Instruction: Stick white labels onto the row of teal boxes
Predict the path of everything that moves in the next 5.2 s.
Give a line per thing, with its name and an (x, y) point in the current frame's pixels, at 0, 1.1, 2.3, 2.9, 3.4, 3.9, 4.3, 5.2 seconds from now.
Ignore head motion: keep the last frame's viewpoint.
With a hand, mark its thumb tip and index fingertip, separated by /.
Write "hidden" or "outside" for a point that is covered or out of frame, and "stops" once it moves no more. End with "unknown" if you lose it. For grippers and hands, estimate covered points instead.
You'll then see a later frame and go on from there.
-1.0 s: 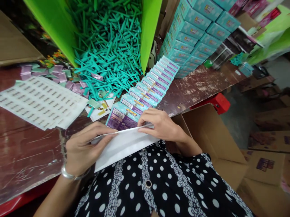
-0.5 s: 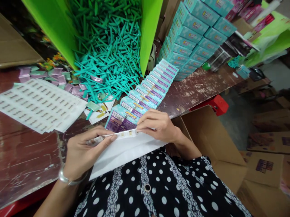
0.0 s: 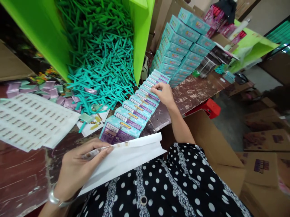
folded white label sheet: (121, 159) (139, 147) (144, 146) (148, 143) (148, 139) (149, 142) (153, 136) (155, 134)
left hand: (109, 146)/(110, 148) (131, 135)/(128, 138) (136, 131)/(134, 134) (140, 130)/(138, 134) (139, 130)/(138, 132) (139, 128)/(137, 128) (140, 126)/(135, 131) (140, 126)/(135, 132)
right hand: (152, 89)/(153, 90) (157, 91)/(158, 94) (142, 131)/(143, 134) (155, 81)/(157, 83) (151, 100)/(150, 101) (142, 126)/(143, 127) (160, 94)/(159, 98) (154, 86)/(154, 85)

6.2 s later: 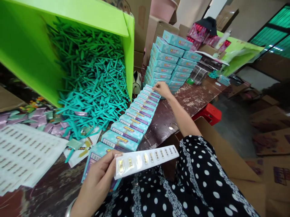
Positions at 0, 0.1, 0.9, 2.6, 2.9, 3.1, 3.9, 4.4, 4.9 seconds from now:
folded white label sheet: (146, 160) (146, 160) (142, 169) hidden (45, 150) stops
row of flattened teal boxes: (131, 125) (131, 125) (131, 125) (131, 125) (131, 125) (129, 128) (109, 159) (115, 149) (128, 134)
right hand: (152, 88)/(155, 89) (152, 89)/(154, 90) (124, 150)/(128, 146) (153, 88)/(155, 88) (154, 85)/(157, 89) (156, 83)/(156, 91) (155, 96)/(154, 101) (154, 97)/(155, 103) (161, 96)/(153, 103)

